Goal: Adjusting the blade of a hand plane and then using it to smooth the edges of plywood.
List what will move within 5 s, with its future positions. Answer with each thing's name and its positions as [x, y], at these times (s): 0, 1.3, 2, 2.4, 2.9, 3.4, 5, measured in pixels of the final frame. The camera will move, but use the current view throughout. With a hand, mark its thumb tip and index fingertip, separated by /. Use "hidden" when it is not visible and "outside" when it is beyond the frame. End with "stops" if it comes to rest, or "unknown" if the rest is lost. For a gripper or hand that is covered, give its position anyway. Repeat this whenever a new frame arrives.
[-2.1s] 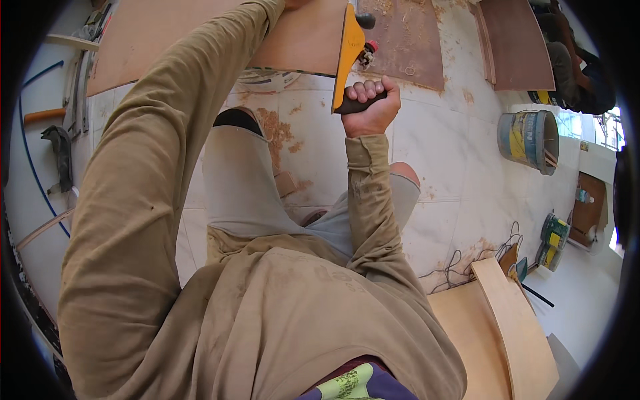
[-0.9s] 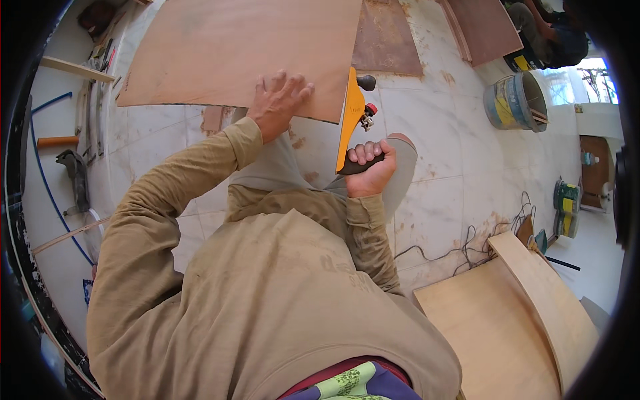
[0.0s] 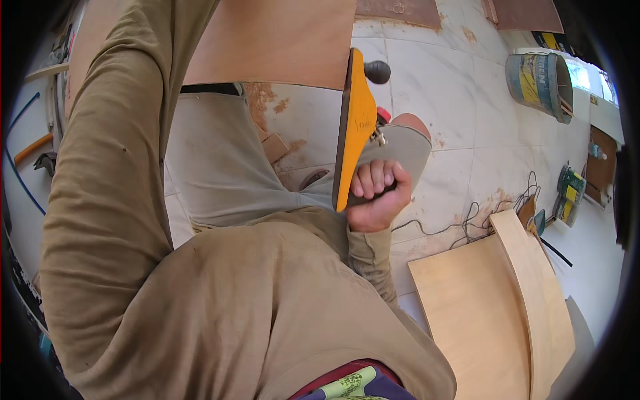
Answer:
yellow hand plane: [360, 125] [336, 79] [355, 47] [363, 52] [343, 47] [361, 91] [350, 66]
plywood sheet with one reddish and one pale face: [230, 20] [202, 7] [235, 19] [244, 8] outside [243, 6] hidden
right hand: [403, 161]/[394, 178] [382, 122]/[371, 139] [388, 99]/[379, 117] [390, 98]/[378, 115] [390, 97]/[378, 115] [393, 120]/[383, 137] [415, 102]/[407, 123]

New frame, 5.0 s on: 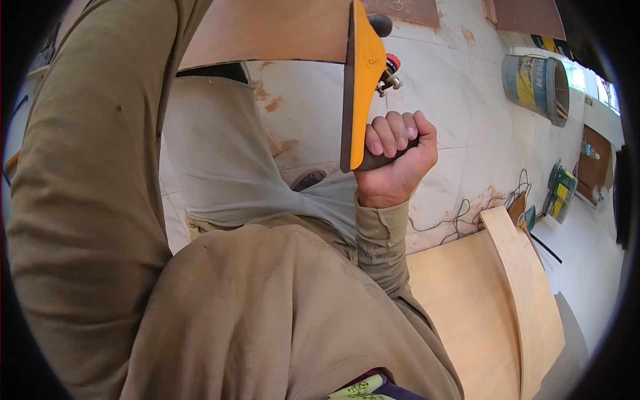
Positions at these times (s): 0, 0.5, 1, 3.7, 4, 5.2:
yellow hand plane: [368, 80] [383, 112] [371, 88] [363, 71] [367, 62] [385, 95]
plywood sheet with one reddish and one pale face: hidden [258, 10] [248, 6] hidden [247, 23] outside
right hand: [427, 121]/[418, 142] [432, 142]/[423, 163] [419, 130]/[410, 151] [385, 114]/[376, 131] [388, 105]/[380, 122] [410, 114]/[402, 122]

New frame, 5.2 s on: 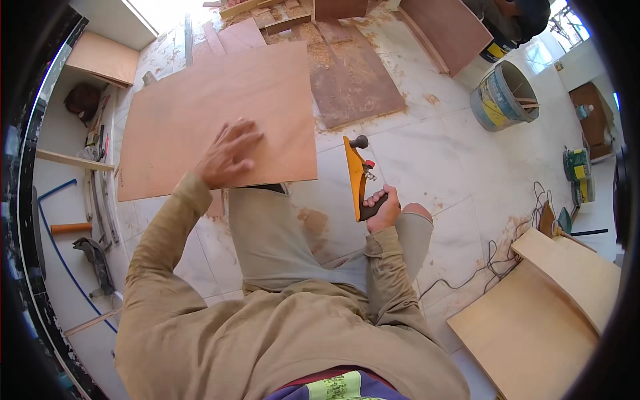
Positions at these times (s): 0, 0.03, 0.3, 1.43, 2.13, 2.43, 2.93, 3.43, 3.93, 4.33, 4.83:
yellow hand plane: [359, 177] [356, 175] [351, 169] [374, 184] [353, 187] [335, 200] [339, 190] [333, 162] [327, 132] [319, 105] [315, 136]
plywood sheet with one reddish and one pale face: [222, 120] [216, 121] [213, 119] [207, 120] [219, 138] [221, 136] [236, 150] [236, 153] [234, 137] [234, 137] [224, 131]
left hand: [251, 156]/[251, 125] [240, 192]/[240, 154] [182, 193]/[181, 165] [162, 42]/[157, 57] [252, 62]/[240, 54] [250, 61]/[242, 52] [276, 39]/[272, 40] [269, 39]/[264, 44] [260, 40]/[257, 44] [269, 40]/[264, 46] [254, 41]/[251, 43]
right hand: [382, 182]/[380, 191] [383, 182]/[380, 191] [378, 176]/[376, 185] [401, 194]/[397, 206] [395, 204]/[389, 220] [377, 209]/[374, 226] [378, 205]/[373, 223] [372, 172]/[370, 190] [365, 139]/[367, 154] [352, 109]/[353, 123] [352, 143]/[353, 159]

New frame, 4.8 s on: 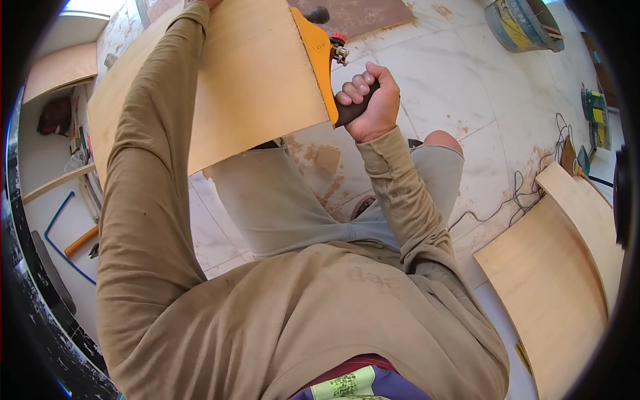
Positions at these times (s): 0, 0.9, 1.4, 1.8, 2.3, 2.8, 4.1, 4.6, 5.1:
yellow hand plane: [321, 60] [354, 125] [345, 100] [339, 102] [314, 20] [312, 37] outside [362, 103] [331, 40]
plywood sheet with one reddish and one pale face: [210, 75] [213, 89] [211, 91] [213, 95] [216, 82] [213, 75] [215, 85] [234, 91] [231, 91]
right hand: [372, 65]/[375, 85] [400, 134]/[402, 158] [395, 114]/[395, 134] [385, 118]/[385, 140] [357, 26]/[358, 41] [358, 46]/[359, 61] outside/[343, 3] [371, 139]/[370, 155] [350, 47]/[357, 71]

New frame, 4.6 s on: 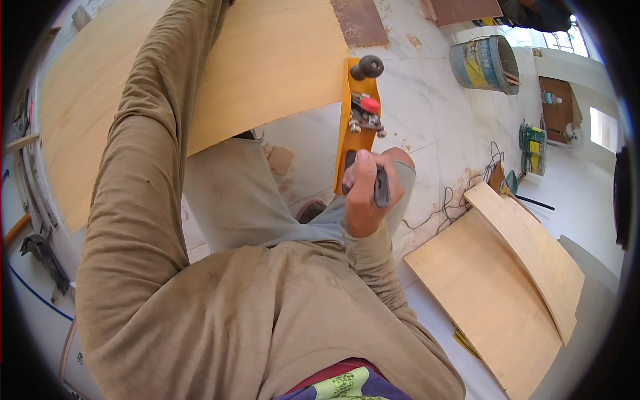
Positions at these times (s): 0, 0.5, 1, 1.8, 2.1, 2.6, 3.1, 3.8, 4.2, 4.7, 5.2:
yellow hand plane: [360, 120] [347, 55] [351, 54] outside [327, 7] [329, 44] [407, 31] [358, 132] [368, 52] [355, 115] [361, 119]
plywood sheet with one reddish and one pale face: [200, 75] [196, 74] [197, 72] [175, 73] [169, 77] [170, 73] [184, 64] [182, 68] [177, 63] [178, 60] hidden
left hand: outside outside outside outside outside outside outside outside outside [133, 168]/[131, 127] unknown
right hand: [363, 154]/[358, 168] [364, 67]/[361, 90] [372, 69]/[369, 94] outside [346, 10]/[342, 31] [347, 57]/[341, 77] [442, 52]/[440, 74] [371, 170]/[365, 185] [379, 51]/[376, 68] [364, 120]/[363, 133] [369, 123]/[365, 134]

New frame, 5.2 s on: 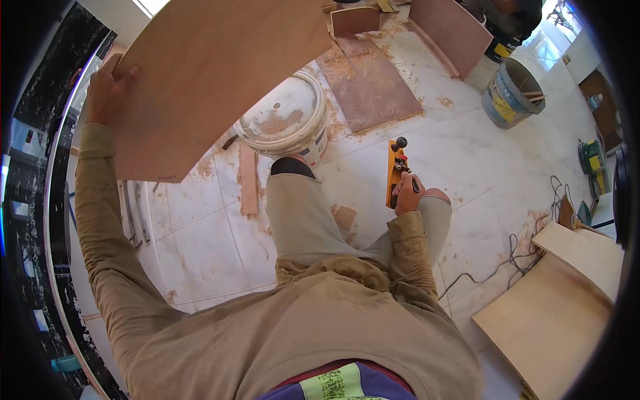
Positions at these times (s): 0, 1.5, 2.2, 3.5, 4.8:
yellow hand plane: [398, 170] [371, 180] [345, 81] [357, 89] [371, 139]
plywood sheet with one reddish and one pale face: [205, 65] hidden [261, 137] [268, 131] [264, 139]
right hand: [405, 172]/[404, 182] [380, 197]/[376, 209] [346, 77]/[350, 84] [383, 94]/[383, 102] [362, 162]/[363, 159]

